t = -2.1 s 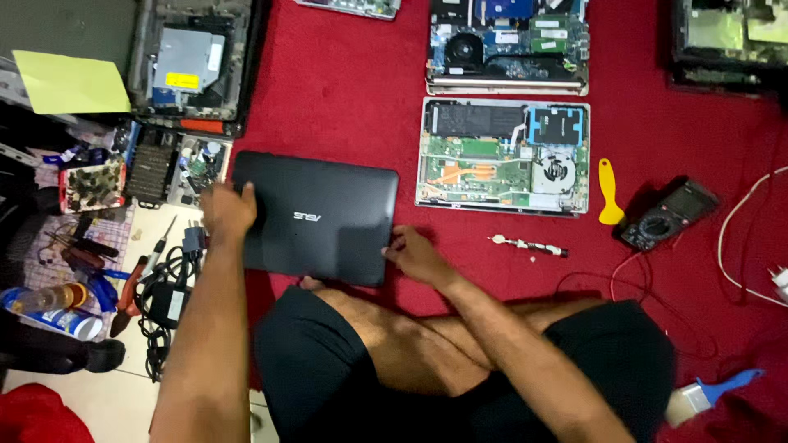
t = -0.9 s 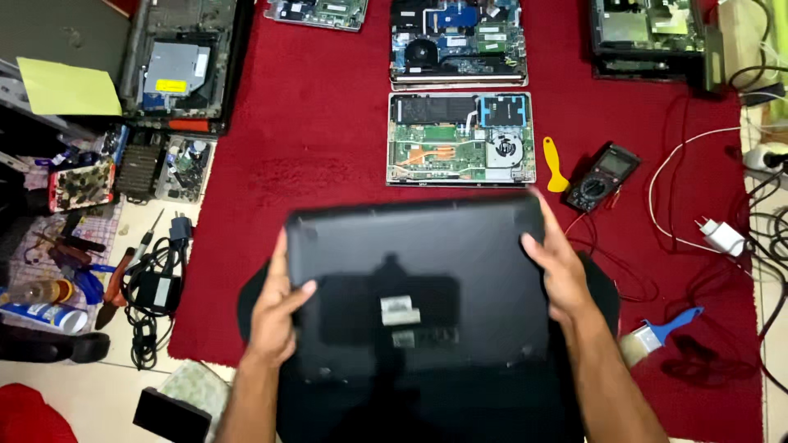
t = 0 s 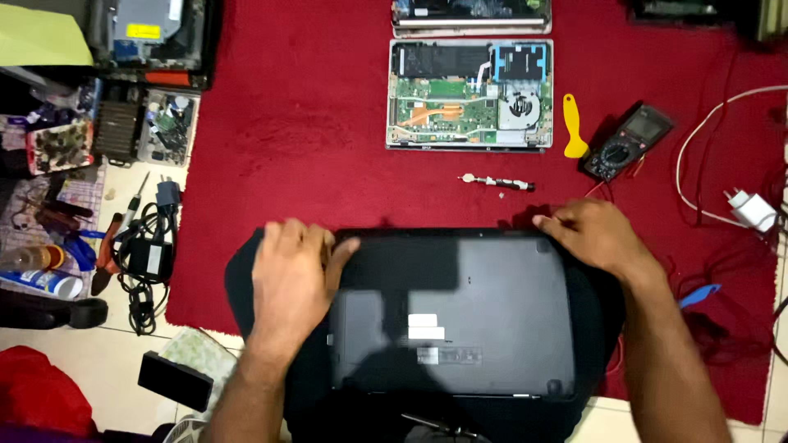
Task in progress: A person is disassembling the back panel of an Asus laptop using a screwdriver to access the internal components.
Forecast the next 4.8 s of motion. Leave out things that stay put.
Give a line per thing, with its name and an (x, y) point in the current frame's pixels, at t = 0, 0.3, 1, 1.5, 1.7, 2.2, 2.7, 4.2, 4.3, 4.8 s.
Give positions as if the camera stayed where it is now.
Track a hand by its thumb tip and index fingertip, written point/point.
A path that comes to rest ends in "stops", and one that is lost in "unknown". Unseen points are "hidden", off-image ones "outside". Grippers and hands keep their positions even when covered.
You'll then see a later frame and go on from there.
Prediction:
black Asus laptop: (451, 314) (450, 302) (443, 293) (444, 300) stops
black and silver screwdriver: (497, 182) (492, 180) (563, 363) (534, 382) (531, 390) (521, 392) (493, 410) (490, 387) (492, 387) (497, 388)
left hand: (358, 246)/(324, 238) (440, 215)/(414, 221) (465, 256)/(464, 223) (494, 371)/(501, 371) (491, 371)/(498, 371) (489, 375)/(493, 372) (496, 387)/(482, 395) (484, 392)/(489, 370) stops
right hand: (538, 215)/(560, 235) (501, 190)/(502, 173) (569, 366)/(562, 352) (530, 391)/(539, 379) (526, 397)/(536, 389) (524, 398)/(529, 396) (507, 418)/(492, 404) (520, 424)/(498, 410) (521, 423)/(499, 409) (509, 425)/(501, 402)

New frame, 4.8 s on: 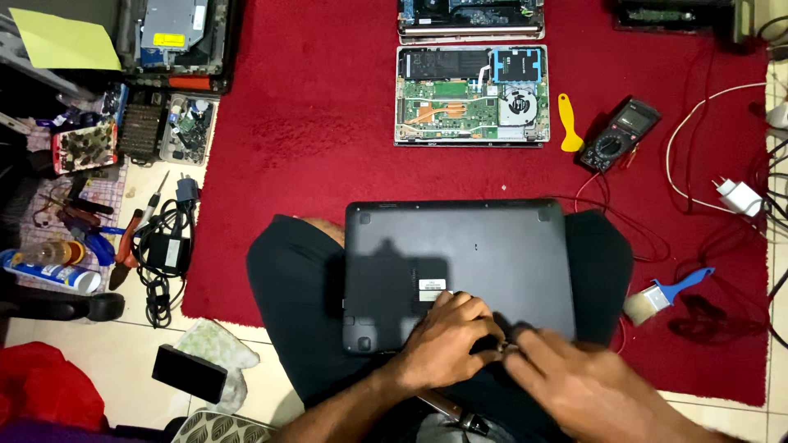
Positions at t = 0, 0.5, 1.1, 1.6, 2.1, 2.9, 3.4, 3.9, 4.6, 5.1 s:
black and silver screwdriver: (511, 349) (512, 350) (579, 340) (638, 365) (620, 363) (590, 359) (602, 359) (602, 360) (604, 364) (642, 359)
left hand: (502, 356)/(499, 340) (503, 355)/(501, 339) (510, 337)/(494, 337) (538, 318)/(549, 319) (573, 342)/(590, 342) (614, 376)/(600, 353) (593, 373)/(592, 331) (575, 359)/(573, 346) (569, 351)/(575, 350) (579, 347)/(563, 349)
right hand: (524, 384)/(515, 363) (552, 380)/(520, 360) (592, 357)/(583, 349) (645, 368)/(652, 362) (635, 378)/(626, 367) (635, 383)/(606, 359) (629, 395)/(613, 362) (639, 401)/(616, 367) (625, 394)/(629, 370) (669, 378)/(642, 362)

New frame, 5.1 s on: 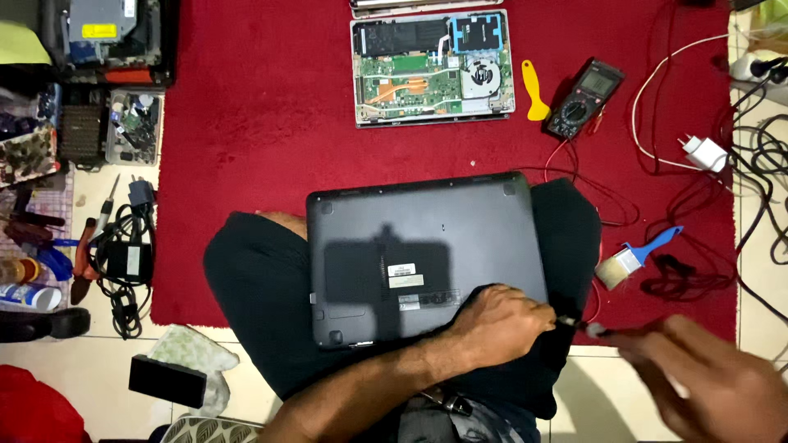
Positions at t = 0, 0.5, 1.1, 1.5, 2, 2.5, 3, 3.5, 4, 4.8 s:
black and silver screwdriver: (609, 332) (572, 225) (570, 221) (536, 226) (533, 226) (547, 220) (542, 225) (542, 224) (563, 171) (538, 174)
left hand: (552, 323)/(537, 326) (501, 226)/(498, 248) (500, 187)/(515, 189) (534, 236)/(537, 227) (544, 236)/(533, 216) (548, 248)/(534, 202) (524, 242)/(524, 221) (522, 236)/(526, 224) (515, 204)/(511, 207) (457, 168)/(449, 175)
right hand: (636, 348)/(609, 336) (588, 227)/(586, 219) (576, 221)/(574, 215) (553, 236)/(544, 215) (569, 250)/(544, 214) (565, 234)/(547, 205) (565, 240)/(547, 210) (563, 236)/(551, 215) (561, 165)/(566, 159) (539, 173)/(553, 163)

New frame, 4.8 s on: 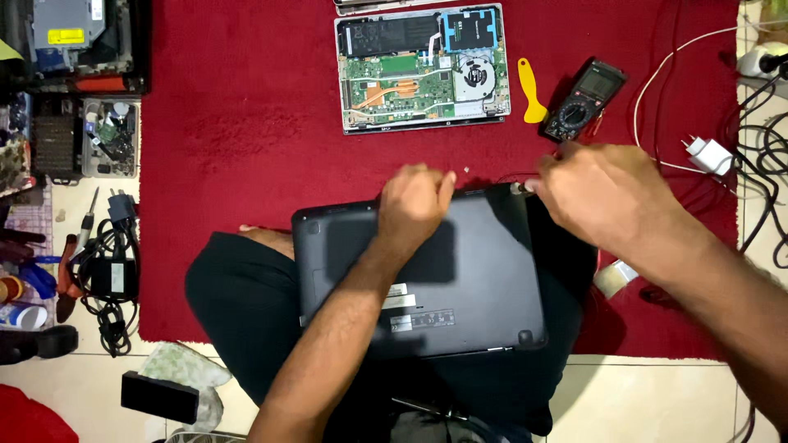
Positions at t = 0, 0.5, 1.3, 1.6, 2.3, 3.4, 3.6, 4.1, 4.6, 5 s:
black Asus laptop: (419, 273) (423, 295) stops
black and silver screwdriver: (534, 186) (525, 212) (535, 201) (537, 196) (537, 199) (481, 206) (479, 208) (457, 214) (456, 211) (449, 216)
left hand: (449, 177)/(441, 184) (470, 202)/(463, 204) (542, 212)/(518, 205) (542, 210)/(513, 212) (519, 226)/(517, 207) (386, 149)/(399, 150) (404, 172)/(424, 169) (453, 219)/(465, 207) (469, 220)/(449, 217) (470, 219)/(447, 216)
right hand: (535, 186)/(550, 175) (528, 216)/(527, 196) (549, 204)/(537, 179) (549, 212)/(537, 179) (551, 208)/(536, 180) (479, 206)/(481, 198) (477, 207)/(481, 200) (463, 217)/(467, 210) (472, 227)/(459, 196) (462, 223)/(453, 198)

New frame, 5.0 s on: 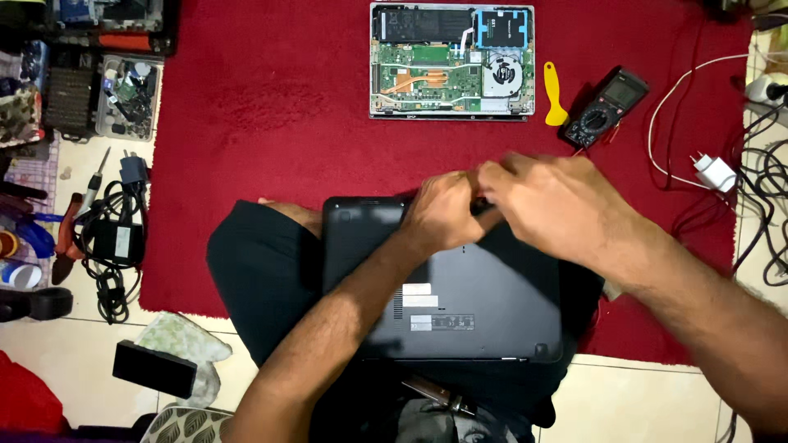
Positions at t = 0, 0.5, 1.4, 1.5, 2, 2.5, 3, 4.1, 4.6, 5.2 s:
black and silver screwdriver: (483, 201) (480, 201) (510, 182) (518, 165) (429, 191) (412, 198) (418, 198) (388, 202) (388, 201) (398, 198)
left hand: (501, 206)/(478, 202) (499, 209)/(479, 194) (475, 204)/(478, 199) (466, 187)/(464, 187) (363, 155)/(375, 156) (397, 185)/(407, 181) (393, 184)/(393, 182) (411, 203)/(388, 208) (412, 199)/(388, 204) (405, 217)/(387, 204)
right hand: (498, 207)/(491, 182) (493, 207)/(485, 179) (517, 183)/(509, 177) (521, 174)/(515, 160) (429, 187)/(432, 185) (417, 197)/(420, 188) (428, 194)/(433, 191) (404, 212)/(390, 185) (400, 199)/(390, 180) (398, 202)/(394, 186)

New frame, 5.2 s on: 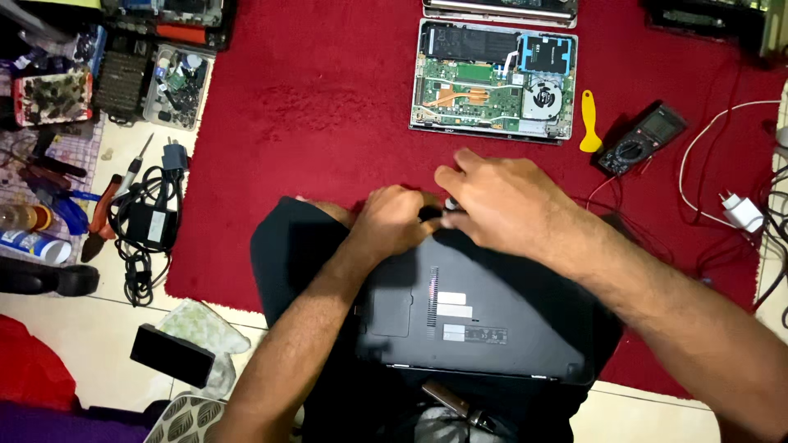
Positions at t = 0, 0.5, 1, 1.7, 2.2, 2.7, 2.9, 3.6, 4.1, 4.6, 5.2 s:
black and silver screwdriver: (451, 204) (508, 175) (488, 198) (480, 200) (476, 209) (477, 204) (445, 193) (381, 198) (353, 202) hidden hidden
left hand: (449, 224)/(430, 209) (421, 155)/(418, 165) (363, 112)/(362, 113) (356, 105)/(370, 105) (366, 96)/(378, 91) (361, 89)/(375, 81) (377, 97)/(398, 88) (374, 200)/(382, 195) (370, 207)/(374, 203) (391, 202)/(374, 191) (387, 202)/(367, 191)
right hand: (450, 208)/(448, 192) (506, 179)/(502, 168) (491, 201)/(486, 193) (485, 206)/(481, 194) (483, 212)/(478, 203) (482, 210)/(477, 201) (446, 196)/(441, 188) (388, 196)/(390, 191) (370, 203)/(367, 196) (369, 208)/(364, 181) (369, 203)/(365, 186)

